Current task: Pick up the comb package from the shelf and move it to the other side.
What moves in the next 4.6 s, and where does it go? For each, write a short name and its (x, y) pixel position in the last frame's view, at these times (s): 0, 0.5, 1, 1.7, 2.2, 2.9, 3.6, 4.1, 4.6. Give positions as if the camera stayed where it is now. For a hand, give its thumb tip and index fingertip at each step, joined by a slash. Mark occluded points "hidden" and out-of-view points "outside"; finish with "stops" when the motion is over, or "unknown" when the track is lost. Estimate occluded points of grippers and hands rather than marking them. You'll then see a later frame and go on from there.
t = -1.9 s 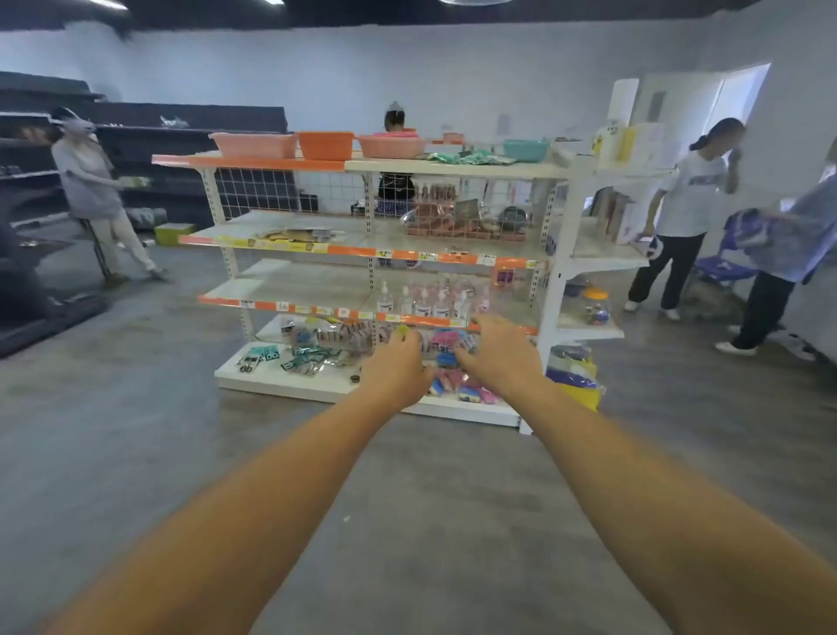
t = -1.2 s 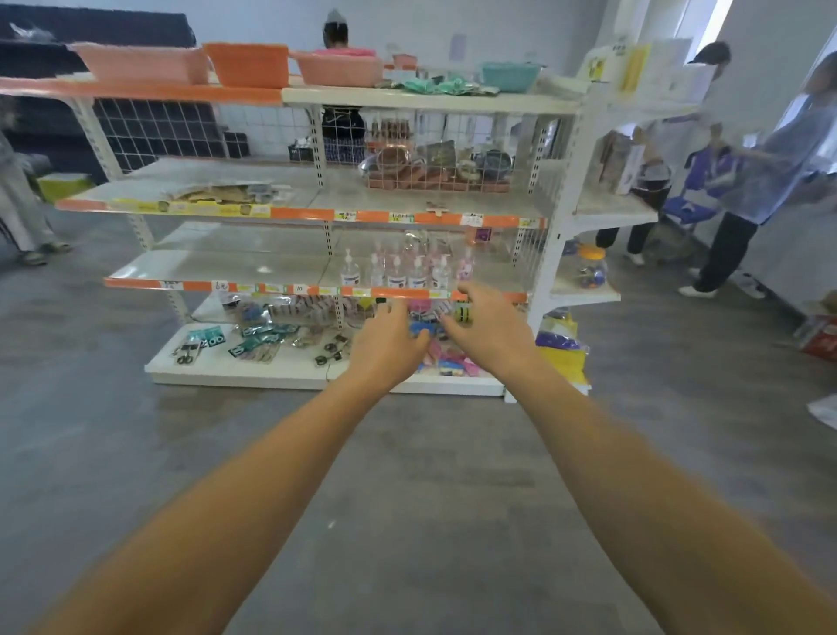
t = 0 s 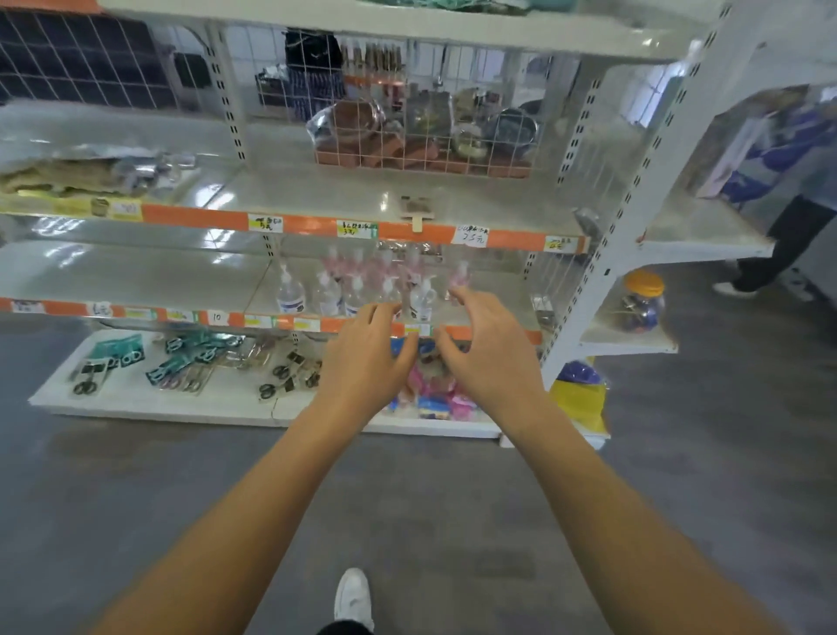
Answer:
cream paddle-shaped comb package: (417, 211) (417, 211) (417, 211) (413, 206) (388, 199) (201, 211) outside outside outside
left hand: (413, 330)/(397, 301) (379, 240)/(369, 224) (394, 208)/(385, 197) (386, 193)/(374, 187) (354, 189)/(344, 184) (184, 235)/(158, 232) outside outside outside
right hand: (438, 325)/(450, 286) (403, 230)/(415, 212) (416, 205)/(425, 192) (394, 201)/(413, 193) (382, 208)/(389, 196) (203, 226)/(199, 211) outside outside outside

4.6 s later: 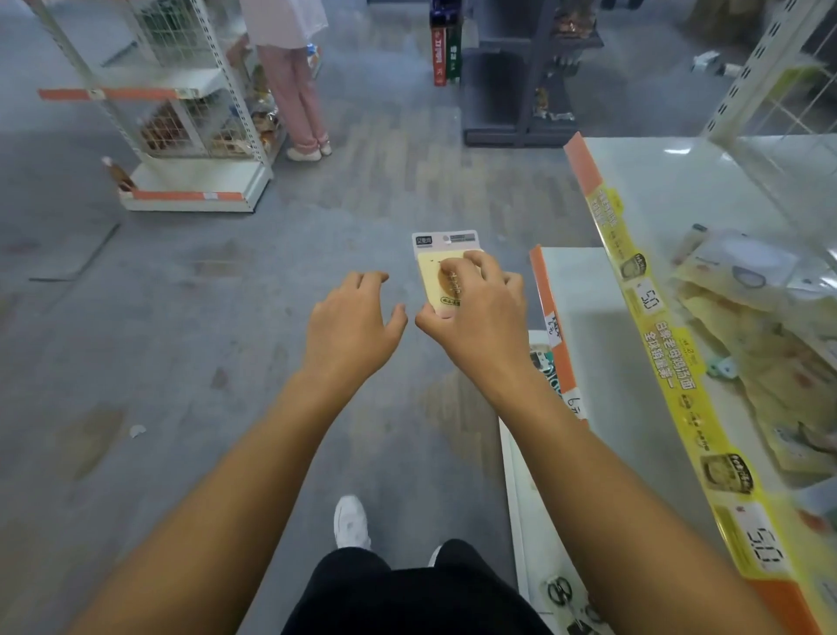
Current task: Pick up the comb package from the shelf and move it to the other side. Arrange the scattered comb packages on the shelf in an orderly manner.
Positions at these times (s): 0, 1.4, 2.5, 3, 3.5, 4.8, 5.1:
cream paddle-shaped comb package: (447, 272) (462, 123) (637, 112) (654, 130) (671, 153) (658, 172) (658, 172)
left hand: (399, 298)/(380, 270) (423, 143)/(421, 130) (614, 98)/(624, 92) (631, 114)/(648, 111) (634, 115)/(647, 112) (628, 128)/(653, 130) (618, 128)/(652, 129)
right hand: (423, 300)/(445, 264) (443, 142)/(463, 125) (610, 115)/(641, 110) (623, 123)/(652, 133) (642, 147)/(668, 152) (631, 127)/(661, 130) (609, 139)/(643, 133)

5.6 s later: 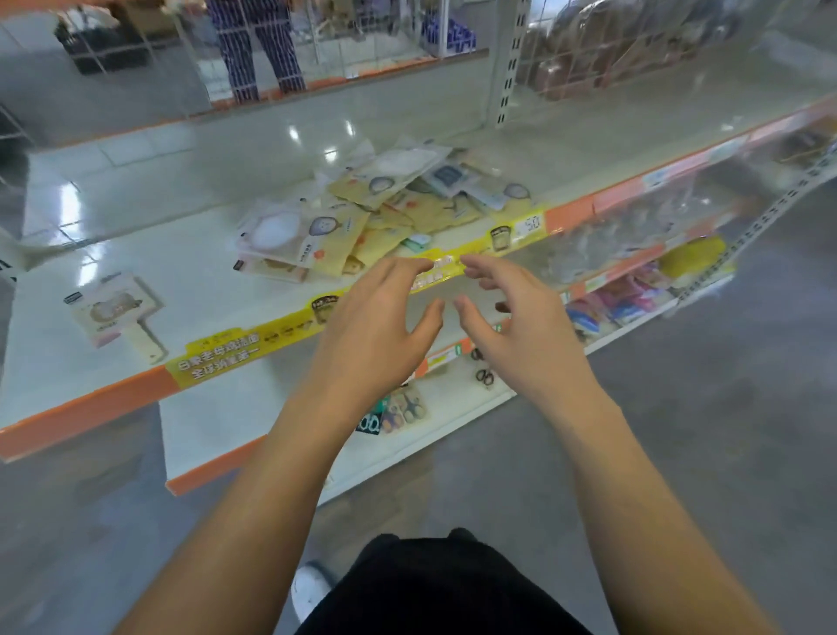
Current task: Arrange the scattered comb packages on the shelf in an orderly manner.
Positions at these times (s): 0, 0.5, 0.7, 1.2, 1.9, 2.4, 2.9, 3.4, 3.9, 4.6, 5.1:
yellow packet with pink oval item: (301, 233) (301, 233) (301, 233) (301, 233) (301, 233) (285, 240) (294, 244) (282, 258) (327, 224) (566, 203) (618, 208)
left hand: (441, 296)/(431, 259) (501, 284)/(488, 250) (480, 255)/(467, 227) (335, 227)/(319, 206) (277, 246)/(251, 233) (248, 235)/(222, 222) (243, 233)/(224, 215) (232, 249)/(217, 233) (270, 234)/(258, 217) (543, 211)/(531, 192) (605, 210)/(595, 192)
right hand: (461, 299)/(464, 255) (529, 292)/(532, 255) (520, 264)/(521, 229) (380, 224)/(376, 195) (298, 236)/(289, 208) (259, 254)/(247, 209) (288, 264)/(274, 239) (260, 270)/(267, 246) (309, 241)/(309, 210) (568, 218)/(576, 186) (625, 221)/(633, 192)

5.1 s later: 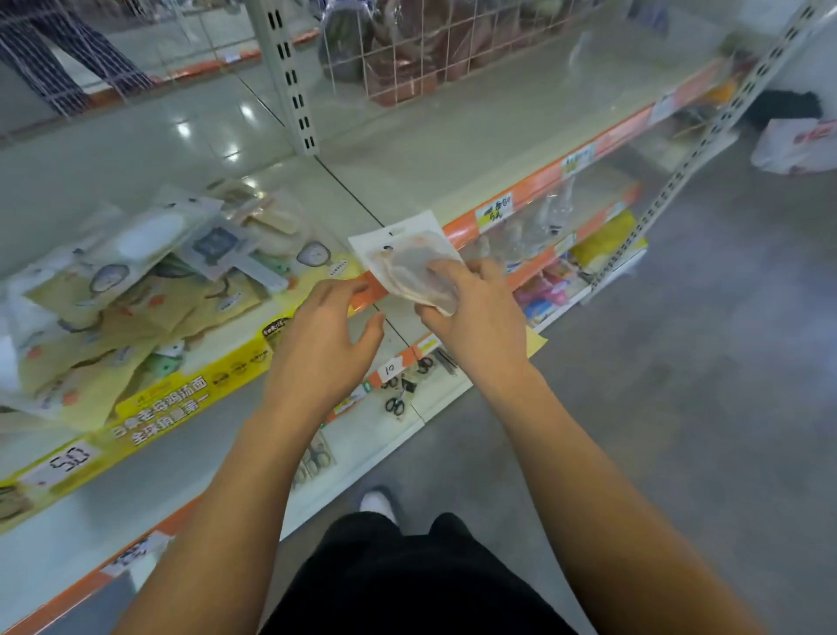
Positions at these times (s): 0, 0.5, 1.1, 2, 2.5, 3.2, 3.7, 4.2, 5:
yellow packet with pink oval item: (429, 275) (394, 230) (377, 177) (383, 179) stops
left hand: (376, 310)/(368, 280) (351, 260)/(344, 233) (331, 215)/(319, 196) (365, 193)/(348, 180) (332, 213)/(309, 202) (78, 333)/(57, 321) (11, 373)/outside (12, 368)/outside (5, 345)/outside
right hand: (423, 306)/(431, 263) (391, 262)/(401, 222) (367, 192)/(381, 167) (379, 204)/(378, 189) (342, 193)/(339, 161) (115, 299)/(114, 257) (58, 343)/(60, 296) (69, 331)/(77, 288) (28, 317)/(62, 272)

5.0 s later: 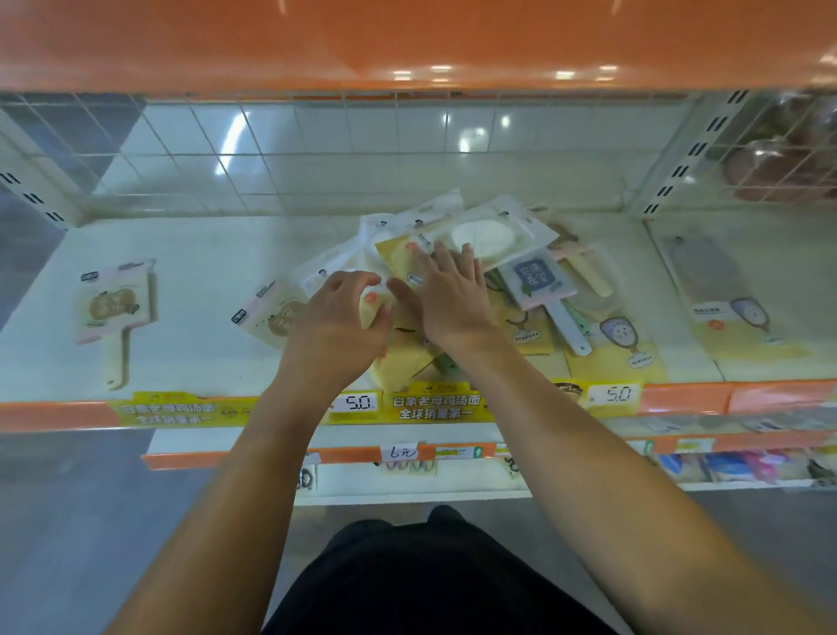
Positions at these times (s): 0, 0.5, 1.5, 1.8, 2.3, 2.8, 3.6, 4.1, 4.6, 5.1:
yellow packet with green oval item: (467, 244) (471, 268) (467, 270) (462, 272) (476, 284) (590, 330) (787, 385) (776, 320) (749, 279) (731, 284)
left hand: (385, 298)/(378, 275) (417, 299)/(408, 278) (399, 296)/(391, 267) (380, 296)/(375, 267) (395, 313)/(397, 282) (516, 358)/(513, 322) (731, 414)/(716, 372) (715, 360)/(693, 329) (716, 327)/(690, 298) (741, 324)/(708, 294)
right hand: (392, 274)/(418, 243) (429, 300)/(449, 299) (442, 304)/(462, 271) (447, 305)/(455, 283) (446, 319)/(462, 287) (559, 354)/(584, 329) (778, 419)/(802, 387) (752, 338)/(781, 317) (748, 296)/(751, 275) (728, 301)/(726, 287)

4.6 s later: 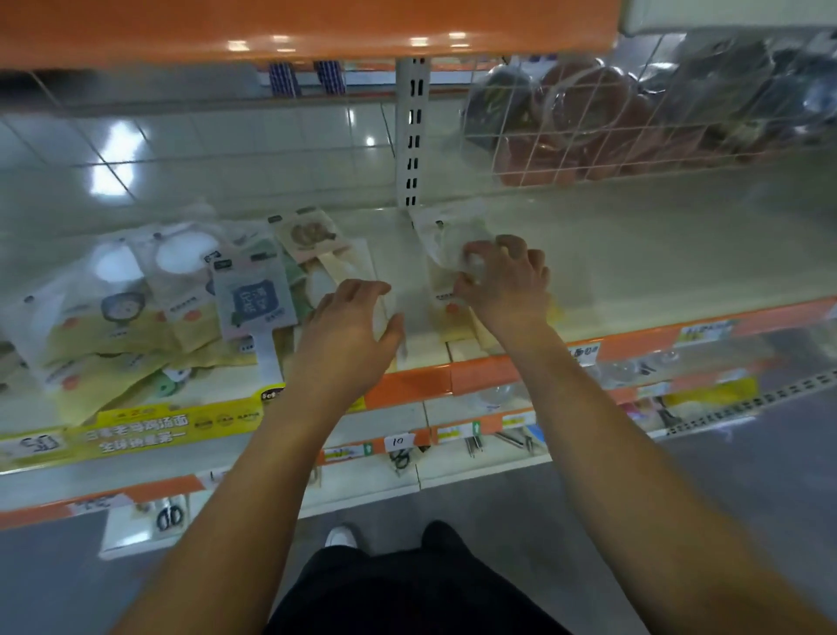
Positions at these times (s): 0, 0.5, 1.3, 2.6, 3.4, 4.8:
yellow packet with green oval item: (473, 262) (469, 267) (482, 278) (482, 278) (482, 278) hidden
blue paddle-shaped comb package: (255, 302) (255, 302) (255, 302) (246, 302) (243, 291) outside
left hand: (397, 315)/(385, 288) (419, 309)/(400, 283) (268, 369)/(240, 344) (144, 365)/(148, 338) (141, 351)/(130, 323) outside
right hand: (460, 279)/(467, 258) (454, 285)/(464, 271) (312, 307)/(317, 268) (214, 338)/(248, 305) (220, 327)/(235, 289) outside

